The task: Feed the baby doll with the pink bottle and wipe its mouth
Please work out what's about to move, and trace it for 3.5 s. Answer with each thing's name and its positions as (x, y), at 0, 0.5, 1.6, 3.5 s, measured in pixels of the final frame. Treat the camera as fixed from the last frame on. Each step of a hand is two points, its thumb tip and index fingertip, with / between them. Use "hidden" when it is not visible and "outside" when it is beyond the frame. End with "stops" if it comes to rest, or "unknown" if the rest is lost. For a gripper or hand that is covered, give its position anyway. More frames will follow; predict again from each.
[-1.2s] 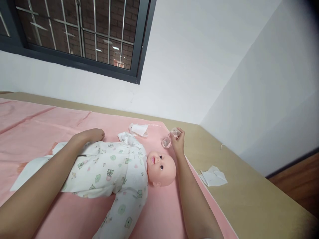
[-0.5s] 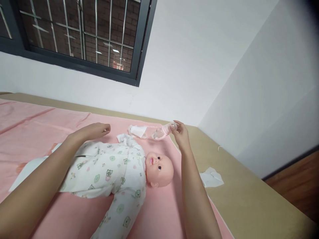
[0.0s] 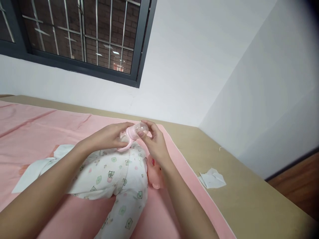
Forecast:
pink baby bottle: (130, 134) (124, 138) (122, 141) (95, 132)
clear bottle cap: (142, 129) (137, 137) (137, 140) (167, 144)
left hand: (129, 142)/(136, 129) (117, 141)/(129, 139) (118, 142)/(133, 136) (91, 138)/(98, 127)
right hand: (138, 130)/(141, 122) (131, 141)/(134, 130) (133, 145)/(133, 133) (168, 139)/(167, 138)

